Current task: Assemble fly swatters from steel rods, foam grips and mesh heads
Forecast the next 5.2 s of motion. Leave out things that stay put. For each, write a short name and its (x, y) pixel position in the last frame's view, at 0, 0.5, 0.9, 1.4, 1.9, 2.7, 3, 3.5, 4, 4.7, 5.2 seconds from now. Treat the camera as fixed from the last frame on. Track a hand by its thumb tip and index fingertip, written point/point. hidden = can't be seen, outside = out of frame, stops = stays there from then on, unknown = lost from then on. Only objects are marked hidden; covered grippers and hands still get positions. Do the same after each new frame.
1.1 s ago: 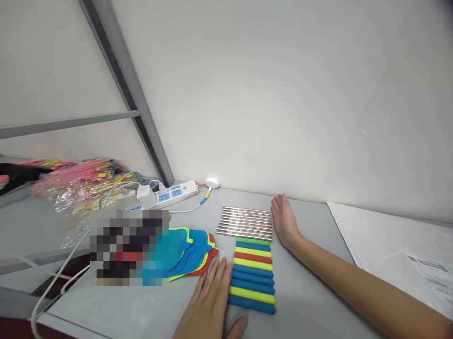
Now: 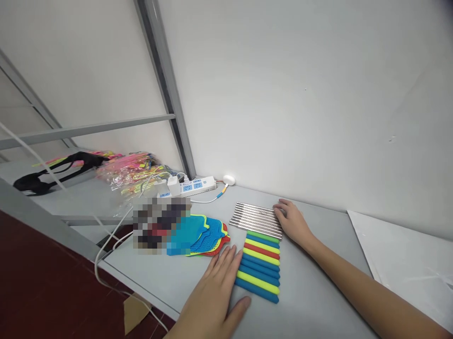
telescopic steel rod: (256, 206) (256, 206) (260, 208) (268, 210) (273, 203) (309, 201) (306, 200) (299, 201) (303, 208) (284, 204) hidden
blue foam grip: (257, 291) (257, 291) (257, 291) (257, 291) (257, 291) (257, 291) (257, 291) (257, 291) (257, 291) (257, 301) hidden
telescopic steel rod: (256, 209) (256, 209) (256, 209) (256, 209) (256, 209) (256, 209) (270, 211) (263, 210) stops
left hand: (245, 298)/(245, 253) (246, 300)/(245, 254) (246, 299)/(245, 254) (245, 297)/(245, 253) (244, 297)/(245, 254) (245, 295)/(246, 253) (244, 294)/(246, 253) (245, 295)/(246, 253) (247, 296)/(244, 280) (248, 308)/(243, 304) (249, 237)/(254, 243)
right hand: (277, 209)/(272, 209) (276, 211)/(274, 213) (278, 210)/(276, 213) (286, 211)/(286, 215) (292, 202)/(290, 205) (312, 185)/(312, 190) (309, 184)/(310, 190) (304, 186)/(305, 191) (301, 191)/(306, 196) (291, 208)/(294, 214) unknown

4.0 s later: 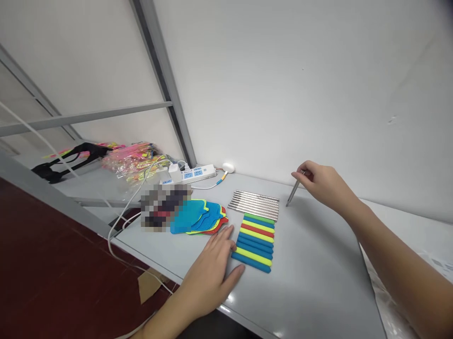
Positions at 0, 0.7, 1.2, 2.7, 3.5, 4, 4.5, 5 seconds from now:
telescopic steel rod: (294, 189) (278, 188) hidden (265, 223) (258, 227) (226, 244) (181, 251) (180, 243)
blue foam grip: (251, 263) (249, 270) hidden (207, 227) (234, 228) (209, 267) (188, 299) (186, 295)
blue mesh swatter head: (188, 216) (188, 216) (188, 216) (188, 216) (188, 216) (188, 216) (183, 222) (205, 221)
left hand: (240, 266)/(238, 253) (240, 274)/(236, 271) (239, 211)/(245, 218) (160, 180)/(219, 183) (235, 205)/(244, 213) (222, 256)/(222, 269) (179, 259)/(195, 266) (183, 250)/(194, 261)
right hand: (294, 174)/(300, 179) (285, 191)/(288, 197) unknown

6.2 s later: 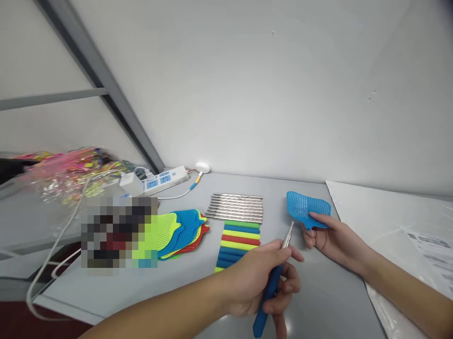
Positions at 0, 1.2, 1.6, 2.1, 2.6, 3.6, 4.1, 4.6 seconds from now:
telescopic steel rod: (287, 238) (295, 246) (298, 248) (297, 247) (300, 250) (303, 251) (303, 253) (294, 248)
blue foam grip: (268, 298) hidden (265, 329) (272, 304) (275, 302) (278, 297) (273, 302) (264, 296)
blue mesh swatter head: (309, 209) (312, 204) (315, 208) (316, 209) (333, 209) (325, 206) (330, 209) (318, 207)
left hand: (292, 248)/(301, 260) (299, 260)/(307, 265) (298, 259)/(309, 272) (296, 257)/(306, 267) (301, 260)/(309, 269) (298, 260)/(313, 277) (298, 256)/(309, 277) (291, 246)/(302, 263)
right hand: (309, 213)/(310, 226) (307, 220)/(301, 228) (310, 221)/(308, 229) (311, 219)/(315, 230) (318, 226)/(312, 224) (320, 223)/(316, 225) (316, 231)/(313, 233) (310, 231)/(300, 233)

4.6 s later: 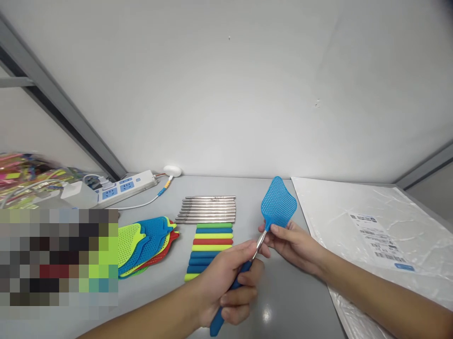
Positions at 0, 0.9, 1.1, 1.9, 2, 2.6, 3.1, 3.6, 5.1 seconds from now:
telescopic steel rod: (259, 244) (266, 239) (271, 245) (291, 231) (292, 236) (280, 239) (301, 220) (315, 201) hidden
blue foam grip: (230, 297) (240, 291) (242, 290) (237, 299) (237, 302) (220, 312) (207, 311) hidden hidden
blue mesh swatter head: (278, 203) (288, 199) (295, 200) (335, 176) (339, 179) (327, 181) (374, 151) (441, 150) hidden
left hand: (256, 243)/(265, 258) (263, 248)/(261, 271) (265, 252)/(264, 278) (267, 263)/(268, 289) (268, 263)/(272, 293) (266, 252)/(261, 277) (262, 257)/(257, 280) (231, 245)/(218, 260) outside
right hand: (273, 227)/(266, 230) (274, 219)/(276, 225) (272, 235)/(269, 239) (283, 224)/(275, 241) (272, 244)/(260, 263) (276, 225)/(266, 247) (331, 176)/(331, 190) (374, 163)/(381, 173) outside

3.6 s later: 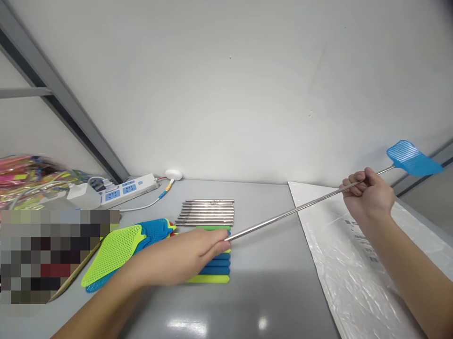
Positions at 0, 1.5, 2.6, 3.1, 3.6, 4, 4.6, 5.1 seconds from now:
left hand: (228, 244)/(216, 259) outside unknown
right hand: (364, 170)/(369, 180) outside outside outside outside outside unknown

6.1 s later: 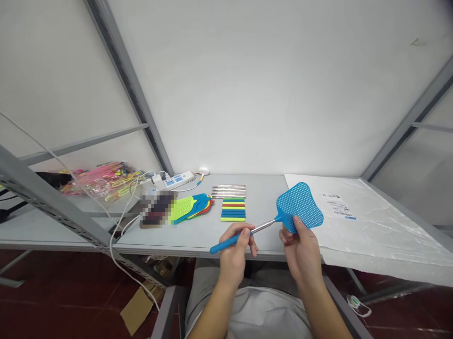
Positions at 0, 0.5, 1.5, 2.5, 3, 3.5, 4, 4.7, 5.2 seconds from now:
telescopic steel rod: (263, 226) (286, 234) (275, 205) stops
blue foam grip: (228, 243) (274, 265) (280, 228) (278, 221) (278, 217) stops
blue mesh swatter head: (299, 207) (301, 198) (270, 191) stops
yellow foam grip: (233, 219) (233, 219) (231, 219) (231, 227) (232, 224) (223, 222) (227, 222) (234, 198) (233, 200)
telescopic steel rod: (229, 186) (229, 186) (229, 186) (229, 186) (230, 152) (311, 226) (269, 227) (275, 228) (272, 230)
left hand: (247, 229)/(252, 230) (280, 272)/(277, 255) (222, 222)/(224, 219) (227, 233)/(227, 227) (226, 227)/(229, 227) (221, 218)/(219, 221) (225, 225)/(223, 225) (229, 199)/(229, 198) (225, 212)/(227, 211)
right hand: (296, 217)/(296, 227) (296, 213)/(296, 221) (275, 207)/(276, 204) (223, 187)/(223, 185) (234, 158)/(232, 156) (305, 208)/(304, 209) (269, 227)/(267, 226) (271, 229)/(269, 228) (270, 231)/(267, 229)

